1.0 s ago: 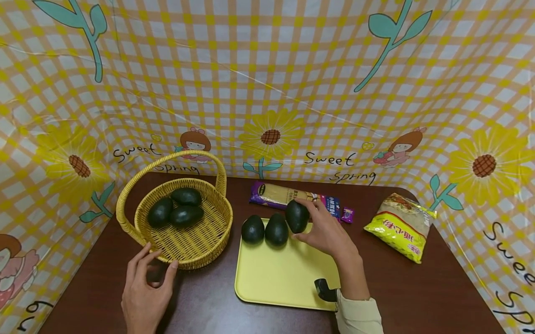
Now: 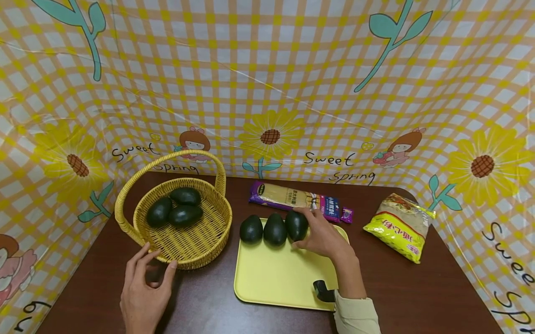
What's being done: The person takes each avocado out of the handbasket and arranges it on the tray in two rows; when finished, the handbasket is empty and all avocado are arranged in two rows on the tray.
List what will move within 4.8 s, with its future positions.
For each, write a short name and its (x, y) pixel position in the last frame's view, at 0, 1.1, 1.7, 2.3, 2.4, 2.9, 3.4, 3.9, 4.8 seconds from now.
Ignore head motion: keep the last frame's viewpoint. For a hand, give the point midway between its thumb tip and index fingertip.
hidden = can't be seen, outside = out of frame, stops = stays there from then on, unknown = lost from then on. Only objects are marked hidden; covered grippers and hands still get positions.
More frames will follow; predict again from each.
right hand: (306, 226) (306, 230) (306, 221) (295, 216) (293, 215) (277, 215) (258, 215) (238, 218) (219, 217)

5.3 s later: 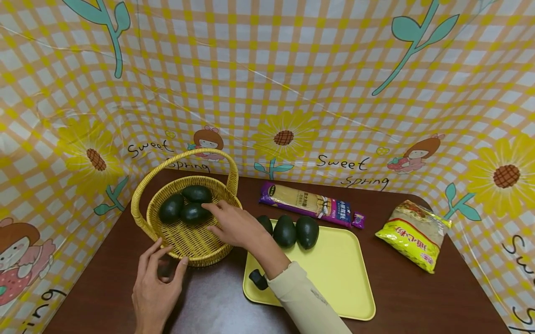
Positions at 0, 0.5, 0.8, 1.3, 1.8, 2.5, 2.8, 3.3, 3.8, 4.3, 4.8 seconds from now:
dark green avocado: (196, 213) (196, 213) (196, 213) (190, 216) (190, 217) (198, 222) (199, 223) (202, 224) (203, 222) (204, 222) (207, 222)
right hand: (220, 216) (214, 215) (211, 215) (207, 214) (205, 214) (210, 220) (212, 222) (214, 225) (215, 223) stops

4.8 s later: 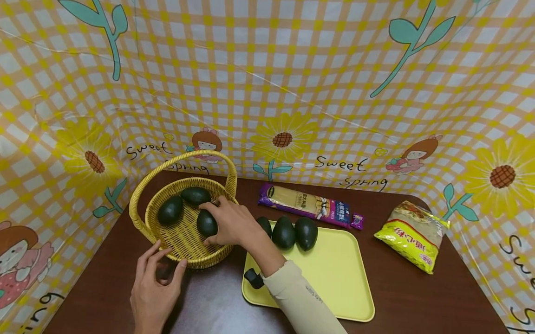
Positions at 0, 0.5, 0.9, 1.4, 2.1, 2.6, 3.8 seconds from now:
dark green avocado: (206, 224) (211, 225) (216, 229) (224, 235) (235, 241) (243, 248) (252, 267)
right hand: (217, 223) (221, 224) (223, 228) (232, 233) (243, 240) (250, 246) (260, 265)

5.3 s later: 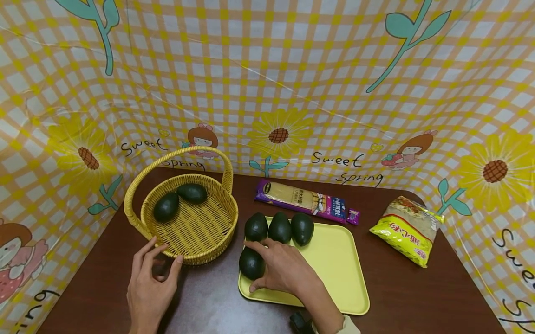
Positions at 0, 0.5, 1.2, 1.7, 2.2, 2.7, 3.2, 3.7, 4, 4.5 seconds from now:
right hand: (261, 264) (261, 258) (251, 243) (233, 231) (217, 222) (202, 217) (195, 210) (188, 208) (185, 208) (181, 207)

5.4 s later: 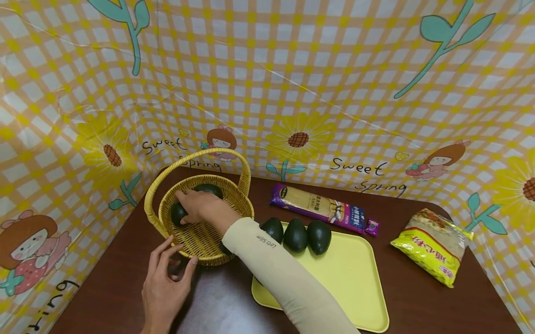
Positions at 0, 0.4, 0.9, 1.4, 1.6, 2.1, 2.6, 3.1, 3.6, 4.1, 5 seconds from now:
dark green avocado: (179, 213) (181, 216) (182, 219) (185, 220) (188, 220) (195, 219) (201, 218) (207, 220) (211, 220) (218, 222) (230, 229)
right hand: (194, 209) (194, 211) (196, 215) (200, 215) (203, 215) (209, 216) (214, 217) (220, 218) (223, 220) (230, 221) (242, 227)

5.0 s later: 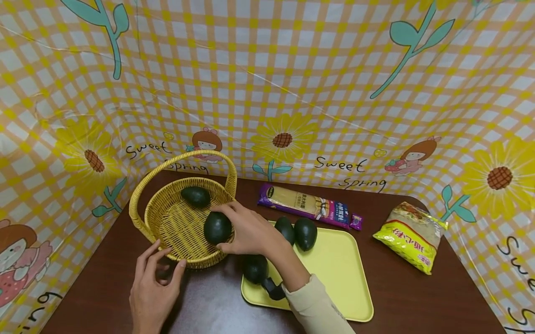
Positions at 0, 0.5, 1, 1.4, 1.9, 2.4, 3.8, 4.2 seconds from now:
dark green avocado: (217, 228) (227, 233) (234, 239) (240, 244) (251, 247) (265, 251) (281, 262) (281, 266)
right hand: (229, 227) (238, 231) (244, 237) (250, 242) (263, 246) (277, 250) (292, 261) (293, 265)

